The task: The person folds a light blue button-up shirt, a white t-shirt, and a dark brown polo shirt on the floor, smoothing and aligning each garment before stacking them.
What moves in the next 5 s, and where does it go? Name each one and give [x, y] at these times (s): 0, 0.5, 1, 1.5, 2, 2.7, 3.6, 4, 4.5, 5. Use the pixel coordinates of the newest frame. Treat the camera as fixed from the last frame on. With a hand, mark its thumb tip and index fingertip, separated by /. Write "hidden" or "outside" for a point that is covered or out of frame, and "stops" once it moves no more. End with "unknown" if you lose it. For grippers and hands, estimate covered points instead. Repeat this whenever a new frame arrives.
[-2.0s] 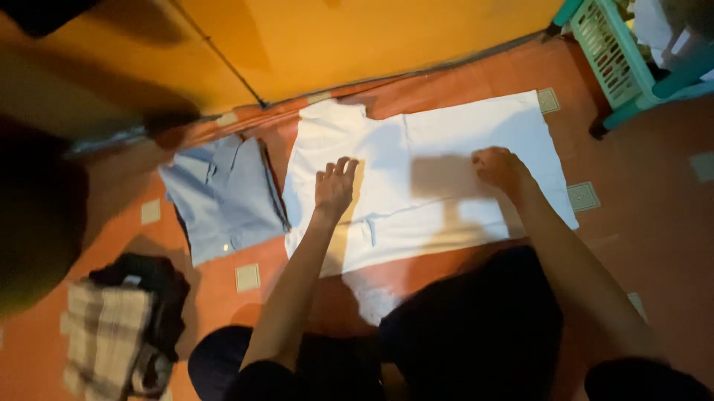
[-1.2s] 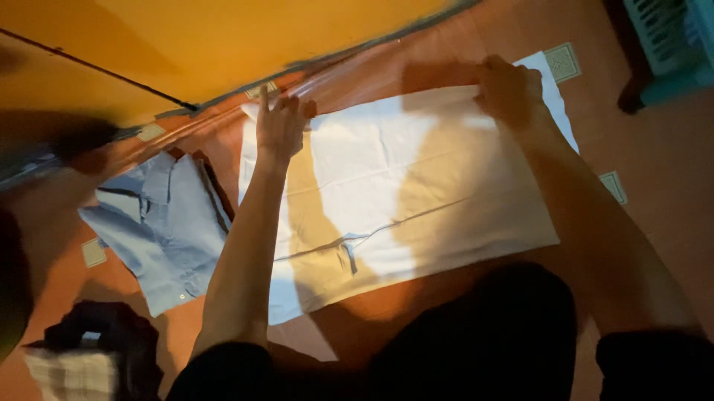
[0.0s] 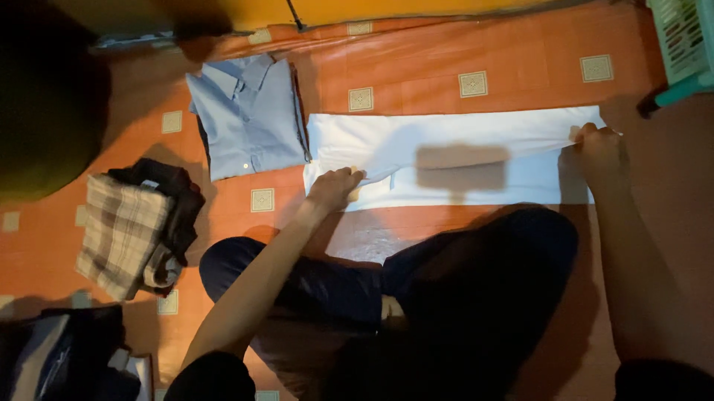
white t-shirt: [452, 159] [450, 159] [453, 165] [453, 165] [454, 168] [456, 170] [447, 177] stops
left hand: [350, 191]/[363, 173] [359, 167]/[354, 161] [353, 147]/[335, 120] [355, 176]/[355, 165] [335, 221]/[347, 207] [345, 191]/[334, 185] [375, 204]/[362, 177] [378, 208]/[362, 176] [377, 206]/[362, 175] [404, 192]/[387, 175]
right hand: [579, 137]/[585, 140] [561, 142]/[567, 141] [531, 137]/[555, 113] [441, 166]/[444, 139] [372, 195]/[365, 188] [395, 171]/[400, 161] [394, 201]/[412, 166] [394, 199]/[414, 166] [390, 197]/[412, 164] [450, 175]/[458, 150]

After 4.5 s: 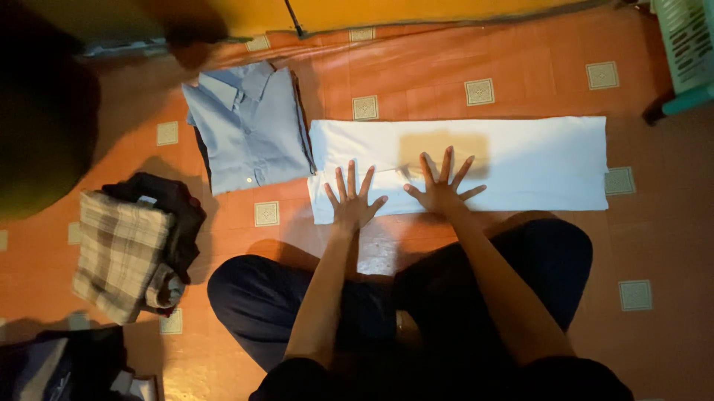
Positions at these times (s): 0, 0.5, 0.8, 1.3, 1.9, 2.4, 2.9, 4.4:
white t-shirt: [460, 167] [460, 167] [460, 167] [472, 158] [476, 155] [451, 147] [445, 154] [411, 171]
left hand: [388, 200]/[372, 169] [415, 185]/[398, 167] [521, 185]/[523, 169] [579, 196]/[586, 177] [576, 172]/[573, 166] [548, 166]/[524, 144] [519, 177]/[497, 152] [419, 177]/[410, 153]
right hand: [402, 190]/[423, 157] [460, 167]/[468, 141] [563, 153]/[582, 135] [593, 146]/[616, 143] [598, 141]/[605, 113] [533, 145]/[532, 114] [535, 142]/[536, 125] [410, 135]/[411, 116]

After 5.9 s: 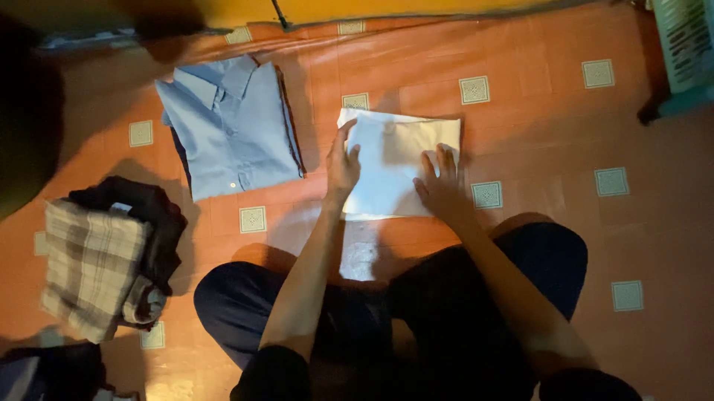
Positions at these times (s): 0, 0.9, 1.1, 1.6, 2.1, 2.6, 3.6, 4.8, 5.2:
white t-shirt: [398, 165] [401, 156] [401, 156] [401, 156] [401, 156] [401, 156] [401, 156] [440, 106] [434, 71]
left hand: [358, 146]/[352, 120] [384, 162]/[365, 132] [383, 162]/[364, 132] [382, 161]/[363, 131] [382, 160]/[377, 132] [382, 161]/[373, 131] [408, 164]/[405, 133] [397, 62]/[368, 33] [389, 125]/[361, 90]
right hand: [415, 181]/[425, 154] [405, 171]/[418, 139] [404, 170]/[417, 139] [403, 169]/[415, 138] [403, 166]/[415, 137] [404, 168]/[416, 138] [415, 163]/[434, 138] [488, 73]/[480, 64] [485, 122]/[475, 121]

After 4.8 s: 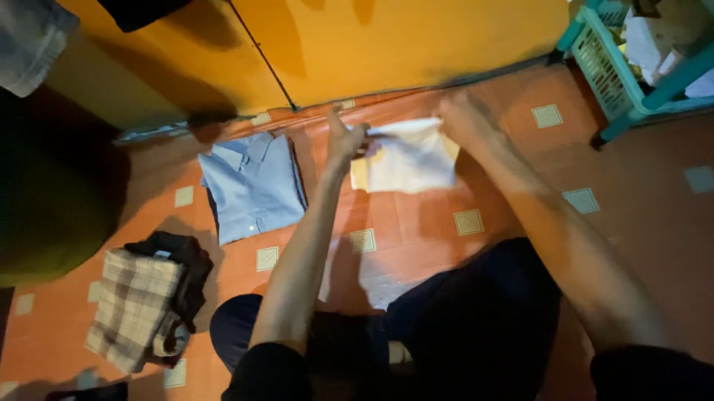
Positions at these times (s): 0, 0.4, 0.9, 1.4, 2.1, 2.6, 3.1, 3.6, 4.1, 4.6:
white t-shirt: [404, 156] [391, 129] [393, 191] [397, 195] [324, 191] [178, 168] [171, 173] [102, 221] stops
beige plaid folded garment: [134, 309] [134, 309] [134, 309] [134, 309] [134, 309] [134, 309] [134, 309] [140, 280] [140, 270] [126, 208]
left hand: [366, 125]/[341, 105] [365, 175]/[340, 148] [365, 204]/[355, 197] [384, 188]/[370, 188] [340, 191]/[338, 196] [217, 157]/[203, 153] [220, 202]/[203, 191] [134, 317]/[113, 346] [141, 297]/[123, 321] [121, 232]/[103, 226]
right hand: [443, 127]/[436, 121] [444, 166]/[436, 166] [431, 187]/[438, 177] [423, 180]/[430, 170] [343, 164]/[328, 143] [267, 142]/[266, 111] [288, 180]/[283, 153] [249, 208]/[238, 182] [254, 209]/[246, 193] [166, 191]/[160, 201]

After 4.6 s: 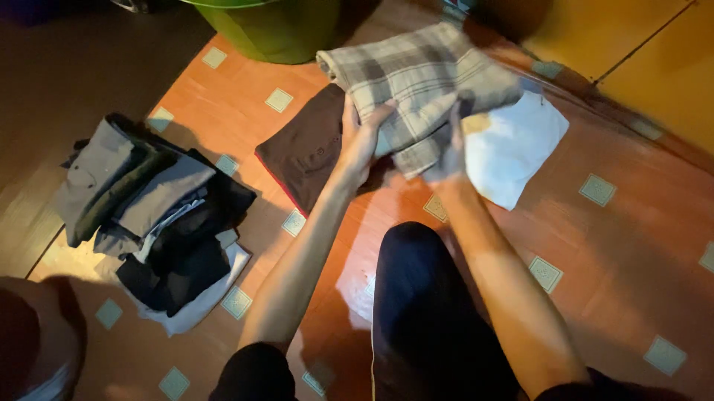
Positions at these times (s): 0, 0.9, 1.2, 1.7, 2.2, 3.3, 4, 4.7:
beige plaid folded garment: [418, 89] [446, 113] [436, 112] [340, 89] [347, 122] stops
dark brown polo shirt: [312, 150] [333, 166] [344, 198] [184, 225] [248, 173] outside [616, 290] [632, 286]
red polo shirt: [279, 184] [354, 231] [351, 206] stops
left hand: [384, 104]/[366, 78] [365, 208]/[354, 189] [370, 202]/[363, 189] [241, 199]/[252, 188] [346, 156]/[356, 140] [701, 276]/[686, 251] [564, 306]/[580, 293] [639, 315]/[690, 300]
right hand: [456, 103]/[422, 97] [449, 124]/[452, 109] [442, 127]/[441, 112] [370, 103]/[360, 103] [399, 170]/[400, 160] outside [614, 314]/[619, 298] [674, 340]/[684, 326]

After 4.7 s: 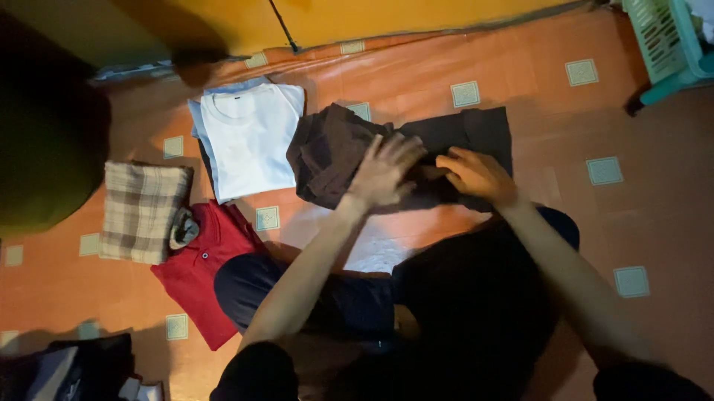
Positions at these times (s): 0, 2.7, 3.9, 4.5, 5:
white t-shirt: [252, 139] [252, 139] [252, 139] [230, 155] [224, 168]
dark brown polo shirt: [402, 159] [456, 12] [452, 158] [452, 158] [467, 161]
light blue button-up shirt: [200, 125] [200, 125] [200, 125] [184, 136] [167, 147]
left hand: [408, 177]/[417, 143] [183, 50]/[189, 44] [367, 127]/[362, 103] [299, 131]/[297, 118] [346, 96]/[332, 99]
right hand: [446, 171]/[440, 158] [713, 59]/[688, 24] [510, 136]/[520, 115] [529, 120]/[550, 91] [537, 139]/[562, 109]

